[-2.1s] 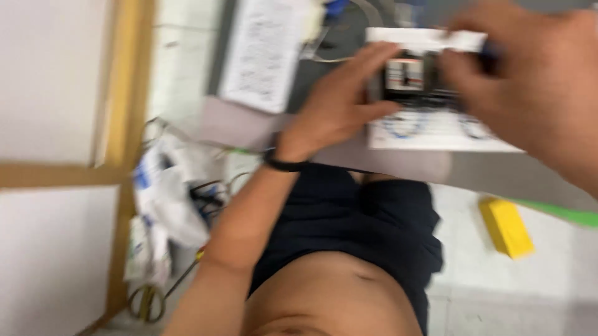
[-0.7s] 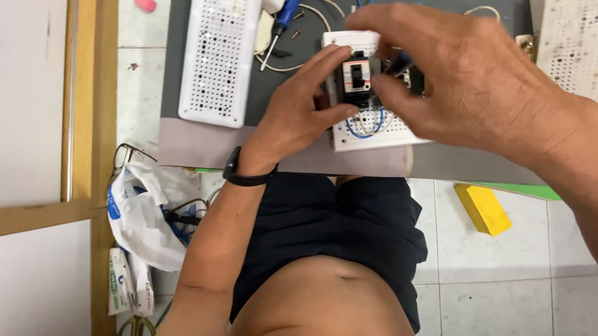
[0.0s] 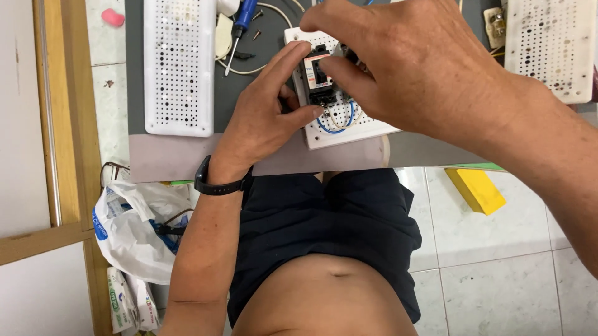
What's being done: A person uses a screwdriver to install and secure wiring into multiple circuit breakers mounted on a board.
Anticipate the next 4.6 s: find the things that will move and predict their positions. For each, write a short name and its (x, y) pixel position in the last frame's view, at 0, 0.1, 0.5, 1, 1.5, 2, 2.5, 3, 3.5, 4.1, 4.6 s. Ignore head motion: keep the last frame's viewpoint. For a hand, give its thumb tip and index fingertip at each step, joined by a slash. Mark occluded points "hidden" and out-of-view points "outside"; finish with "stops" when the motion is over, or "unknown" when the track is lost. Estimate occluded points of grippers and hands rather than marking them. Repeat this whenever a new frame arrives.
dark screwdriver with blue-capped handle: (351, 58) (349, 65) (351, 66) (352, 68) hidden hidden hidden (346, 73) (346, 55) hidden hidden
white perforated board with circuit breakers: (360, 107) (366, 91) (355, 113) (354, 115) (341, 117) (342, 119) (344, 114) (354, 85) (354, 83) (390, 28) (342, 16)
left hand: (316, 110)/(309, 44) (318, 111)/(310, 45) (318, 111)/(312, 45) (317, 111)/(310, 47) (317, 111)/(311, 48) (318, 112)/(312, 49) (316, 111)/(311, 49) (314, 111)/(304, 47) (321, 110)/(312, 45) (323, 100)/(312, 81) (315, 92)/(315, 47)
right hand: (330, 47)/(312, 26) (344, 62)/(299, 28) (344, 59)/(312, 35) (330, 63)/(314, 28) (341, 50)/(307, 40) (334, 44)/(318, 34) (337, 45)/(308, 28) (347, 66)/(304, 49) (323, 52)/(319, 22) (350, 66)/(321, 50) (336, 12)/(313, 10)

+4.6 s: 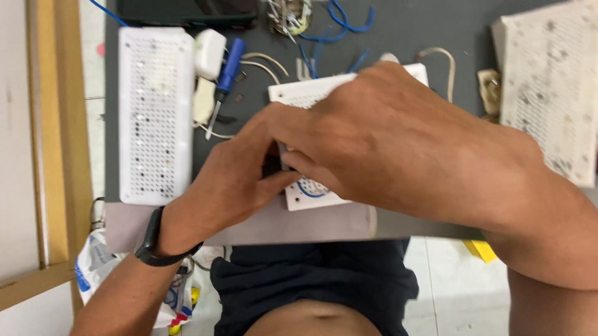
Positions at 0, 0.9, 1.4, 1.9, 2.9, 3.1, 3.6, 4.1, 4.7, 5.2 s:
dark screwdriver with blue-capped handle: hidden (337, 91) (349, 94) (354, 96) (341, 104) (343, 102) hidden hidden hidden hidden
white perforated board with circuit breakers: (322, 98) (352, 99) (352, 104) (363, 108) (357, 111) (357, 109) (342, 64) (361, 111) (340, 66) (358, 122)
left hand: (294, 173)/(295, 126) (312, 134)/(307, 66) (307, 141)/(306, 72) (310, 145)/(307, 73) (312, 143)/(307, 75) (312, 144)/(309, 81) (310, 148)/(305, 76) (312, 146)/(304, 78) stops
right hand: (302, 133)/(278, 127) (336, 89)/(306, 78) (344, 92)/(313, 78) (339, 76)/(333, 87) (324, 101)/(301, 89) (323, 91)/(316, 93) (322, 94)/(304, 85) (322, 91)/(311, 83) (324, 95)/(322, 92) (327, 89)/(305, 91)

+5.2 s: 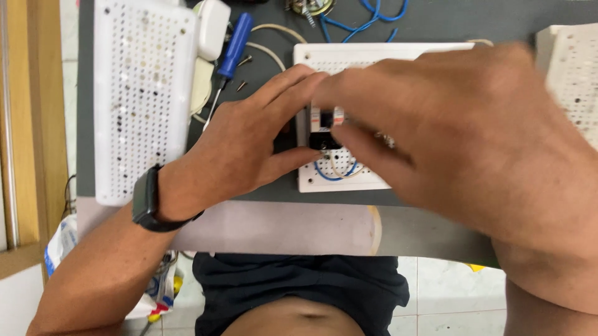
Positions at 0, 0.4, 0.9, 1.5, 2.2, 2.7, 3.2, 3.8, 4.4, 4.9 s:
white perforated board with circuit breakers: (374, 135) (394, 68) (388, 74) (389, 63) (378, 60) (348, 162) (382, 60) (383, 91) (380, 65) (383, 74)
left hand: (319, 154)/(322, 76) (294, 154)/(308, 74) (302, 150)/(315, 84) (301, 155)/(309, 77) (315, 155)/(318, 72) (316, 153)/(320, 76) (311, 154)/(317, 75) (298, 150)/(316, 75) (309, 153)/(320, 81) (312, 156)/(317, 76)
right hand: (349, 104)/(321, 103) (377, 118)/(325, 105) (397, 133)/(319, 123) (411, 113)/(351, 98) (339, 107)/(337, 117) (326, 117)/(286, 106) (332, 121)/(304, 112) (406, 160)/(296, 150) (350, 81)/(355, 109) (359, 97)/(337, 108)

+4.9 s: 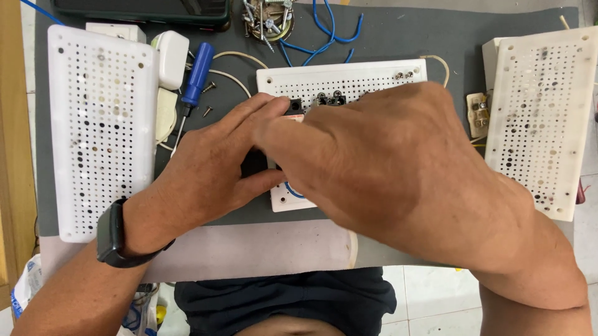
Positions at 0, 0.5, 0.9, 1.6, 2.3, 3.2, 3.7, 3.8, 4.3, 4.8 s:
white perforated board with circuit breakers: (344, 95) (345, 94) (345, 93) (349, 105) (347, 96) (340, 93) (347, 101) (346, 105) (347, 111) (348, 111)
left hand: (284, 176)/(282, 101) (281, 169)/(284, 100) (278, 170)/(285, 100) (276, 165)/(284, 102) (290, 176)/(287, 96) (285, 179)/(284, 94) (285, 175)/(282, 93) (287, 176)/(282, 93) (275, 176)/(270, 83) (275, 169)/(275, 91)
right hand: (316, 124)/(295, 136) (322, 159)/(269, 158) (316, 154)/(283, 156) (313, 175)/(251, 186) (278, 156)/(316, 172) (274, 146)/(281, 142) (337, 151)/(244, 142) (303, 135)/(273, 150) (287, 139)/(306, 187) (305, 184)/(230, 184)

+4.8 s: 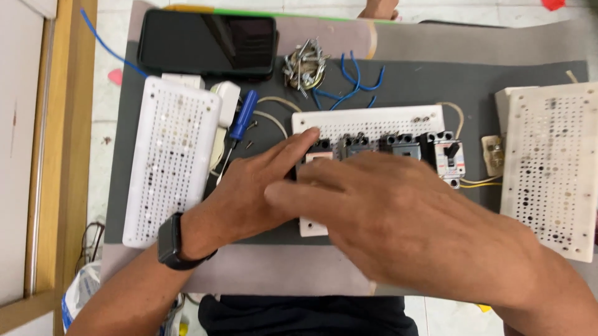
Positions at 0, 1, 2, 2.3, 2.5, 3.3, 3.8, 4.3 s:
dark screwdriver with blue-capped handle: hidden hidden (336, 237) (342, 243) (343, 245) (340, 246) (340, 244) (351, 226)
white perforated board with circuit breakers: (372, 147) (356, 139) (340, 226) (360, 212) (357, 208) (349, 218) stops
left hand: (306, 194)/(312, 129) (324, 191)/(319, 130) (325, 221)/(304, 161) (324, 227)/(298, 170) (324, 236)/(298, 182) (319, 244)/(300, 194) (321, 243)/(290, 190) (313, 239)/(289, 194)
right hand: (337, 206)/(280, 203) (316, 166)/(314, 166) (334, 231)/(289, 204) (336, 241)/(295, 220) (314, 239)/(300, 216) (334, 233)/(299, 214) (322, 237)/(305, 218) (346, 215)/(317, 196)

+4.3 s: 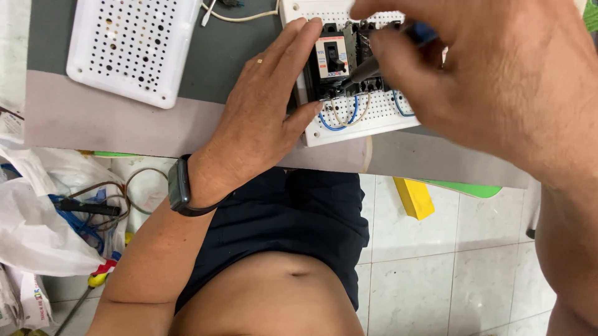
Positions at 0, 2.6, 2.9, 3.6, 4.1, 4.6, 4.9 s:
dark screwdriver with blue-capped handle: (397, 49) (402, 51) (408, 48) (433, 79) (411, 53) (405, 71) (415, 77)
white perforated board with circuit breakers: (374, 71) (369, 81) (358, 98) (378, 81) (359, 104) (373, 74) (373, 76)
left hand: (318, 104)/(314, 23) (319, 118)/(328, 33) (321, 118)/(328, 33) (322, 119)/(328, 35) stops
right hand: (397, 31)/(363, 8) (407, 59)/outside (411, 50)/outside (420, 61)/(393, 42) (392, 29)/(388, 25) (409, 67)/(369, 33) (401, 64)/(383, 46)

